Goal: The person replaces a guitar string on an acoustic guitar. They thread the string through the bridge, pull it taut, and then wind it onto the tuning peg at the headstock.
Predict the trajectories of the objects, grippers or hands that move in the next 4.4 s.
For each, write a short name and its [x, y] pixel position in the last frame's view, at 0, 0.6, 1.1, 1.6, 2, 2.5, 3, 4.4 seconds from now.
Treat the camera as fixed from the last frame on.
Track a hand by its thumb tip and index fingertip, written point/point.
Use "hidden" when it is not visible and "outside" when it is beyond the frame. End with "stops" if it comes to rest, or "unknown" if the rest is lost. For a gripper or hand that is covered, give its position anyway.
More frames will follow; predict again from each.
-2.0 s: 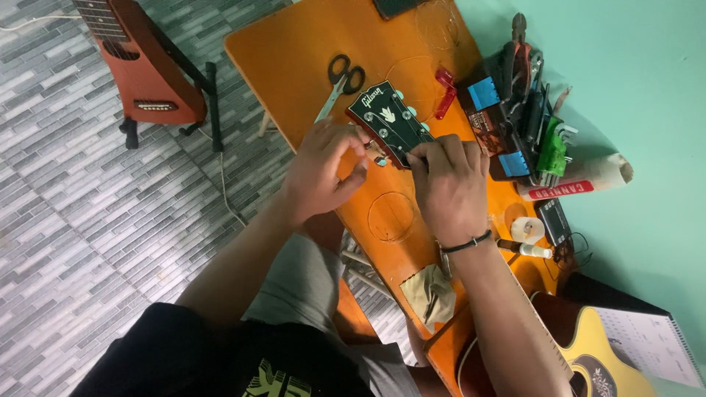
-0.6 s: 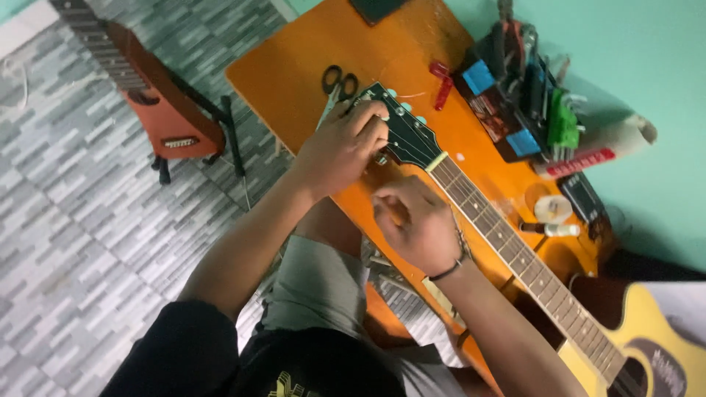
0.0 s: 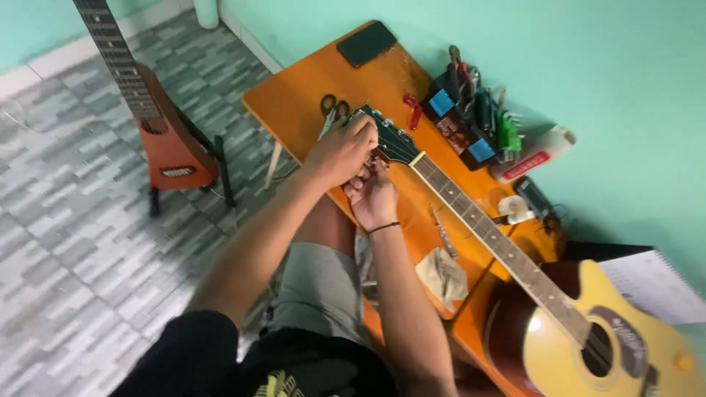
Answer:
left hand: [372, 150]/[363, 147] [382, 148]/[366, 148] [377, 144]/[366, 146] [378, 147]/[366, 146] [376, 150]/[365, 146] [374, 149]/[368, 146] [375, 148]/[365, 146] [384, 162]/[365, 147]
right hand: [376, 161]/[362, 166] [372, 160]/[369, 171] [374, 164]/[363, 177] [375, 168]/[365, 163] [382, 163]/[365, 172] [377, 166]/[366, 164] [368, 162]/[370, 171] [407, 152]/[407, 155]

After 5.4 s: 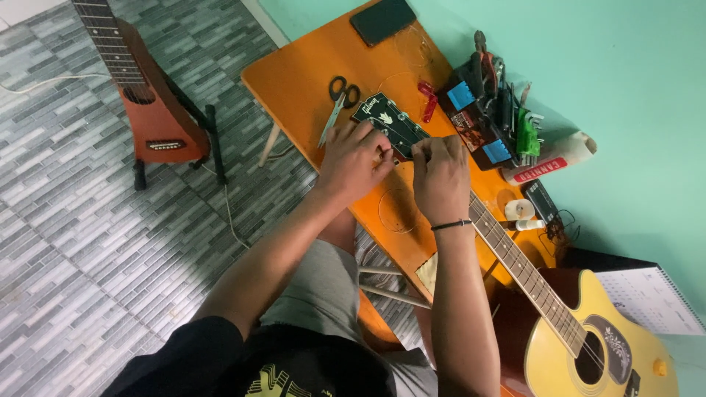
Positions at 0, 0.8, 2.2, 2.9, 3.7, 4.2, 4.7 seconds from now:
left hand: [390, 156]/[383, 152] [391, 145]/[388, 145] [392, 147]/[393, 143] [388, 143]/[389, 141] [396, 147]/[393, 145] stops
right hand: [417, 150]/[421, 154] [430, 155]/[429, 159] [411, 150]/[411, 149] [417, 152]/[417, 150] [416, 157]/[424, 164] [407, 150]/[413, 148] [418, 151]/[422, 156]

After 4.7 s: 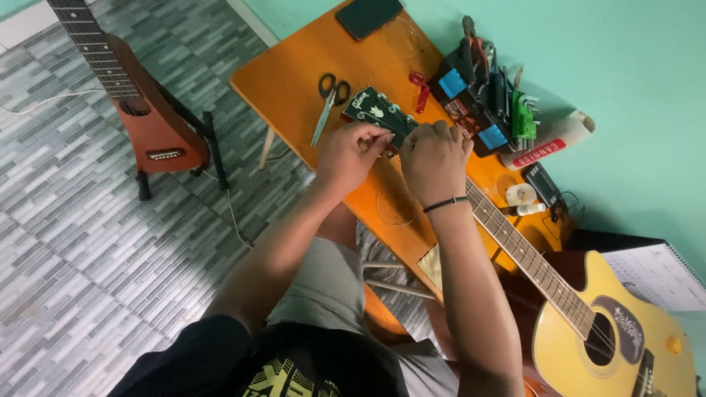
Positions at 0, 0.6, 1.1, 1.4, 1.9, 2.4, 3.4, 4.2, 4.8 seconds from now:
thin metal guitar string: [402, 140] [414, 210] [416, 216] [409, 220] [395, 193] [396, 161] [390, 133] [401, 143] [414, 159]
left hand: [391, 138]/[388, 135] [389, 186]/[406, 161] [384, 178]/[395, 168] [387, 185]/[393, 171] [393, 186]/[387, 170] [393, 161]/[384, 151] [383, 145]/[386, 132] [389, 143]/[388, 138] [408, 164]/[410, 161]
right hand: [412, 143]/[417, 147] [419, 218]/[419, 214] [422, 221]/[419, 220] [415, 223]/[411, 222] [401, 207]/[401, 197] [397, 164]/[401, 159] [393, 137]/[394, 129] [421, 148]/[409, 129] [422, 166]/[415, 137]

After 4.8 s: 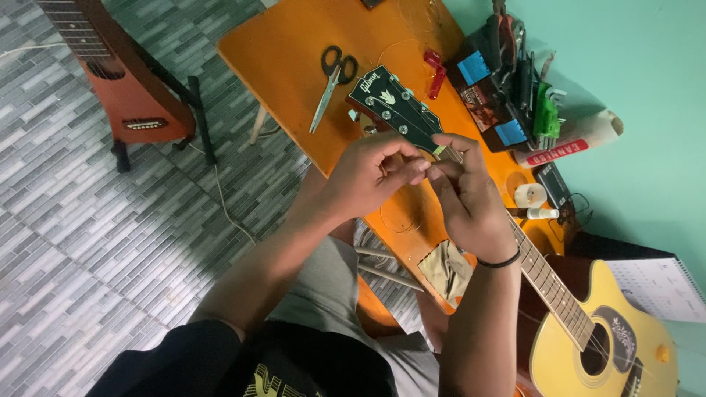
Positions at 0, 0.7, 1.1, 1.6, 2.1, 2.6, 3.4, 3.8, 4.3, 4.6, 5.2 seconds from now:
thin metal guitar string: [431, 164] [427, 145] [418, 130] [416, 128] [417, 123] [421, 129] [420, 125] stops
left hand: [425, 170]/[427, 166] [419, 159]/[415, 145] [398, 130]/[401, 128] [405, 135]/[407, 124] [407, 133]/[411, 121] [408, 133]/[413, 119] [402, 127]/[403, 114] [406, 128]/[407, 119] [406, 129]/[408, 118] [400, 129]/[409, 118] [400, 130]/[410, 119]
right hand: [439, 172]/[435, 138] [439, 148]/[438, 151] [429, 135]/[427, 133] [429, 129]/[425, 131] [424, 122]/[425, 126] [432, 130]/[430, 130] [428, 130]/[428, 128] [423, 125]/[421, 127] stops

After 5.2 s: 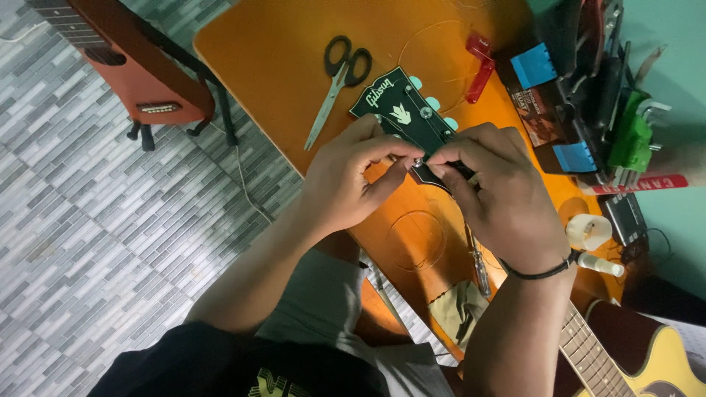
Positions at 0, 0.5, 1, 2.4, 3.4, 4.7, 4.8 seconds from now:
thin metal guitar string: [426, 162] [424, 160] [431, 168] [438, 201] [427, 183] [431, 164] [432, 163]
left hand: [408, 164]/[420, 152] [409, 164]/[416, 152] [420, 179]/[422, 155] [429, 205]/[418, 198] [413, 181]/[418, 173] [402, 167]/[404, 151] [404, 170]/[410, 155]
right hand: [438, 169]/[434, 164] [435, 165]/[430, 160] [446, 172]/[440, 175] [450, 208]/[444, 211] [435, 186]/[433, 181] [445, 174]/[438, 169] [444, 172]/[440, 169]

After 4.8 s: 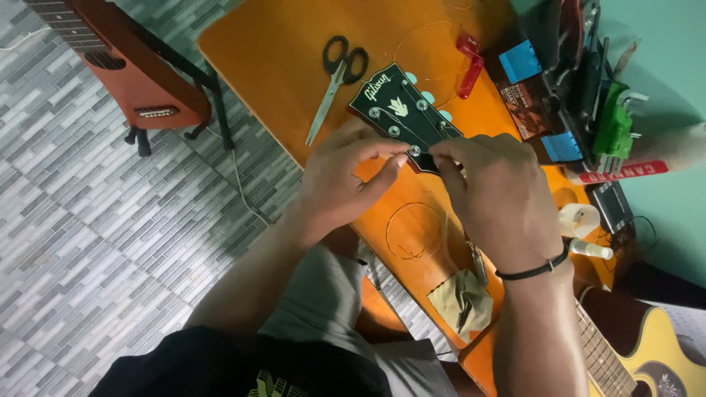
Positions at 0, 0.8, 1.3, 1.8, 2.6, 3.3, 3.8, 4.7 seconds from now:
thin metal guitar string: [427, 152] [428, 170] [432, 166] [425, 155] [435, 170] [424, 151] stops
left hand: [401, 159]/[407, 146] [419, 168]/[416, 172] [417, 170]/[417, 151] [404, 158]/[405, 144] [424, 165]/[421, 160] [404, 157]/[404, 143] [407, 157]/[408, 147] [411, 156]/[411, 143]
right hand: [439, 161]/[435, 158] [438, 176]/[445, 165] [447, 177]/[441, 167] [444, 166]/[431, 159] [448, 180]/[443, 168] [455, 171]/[439, 154] [448, 159]/[444, 170] [439, 167]/[433, 157]

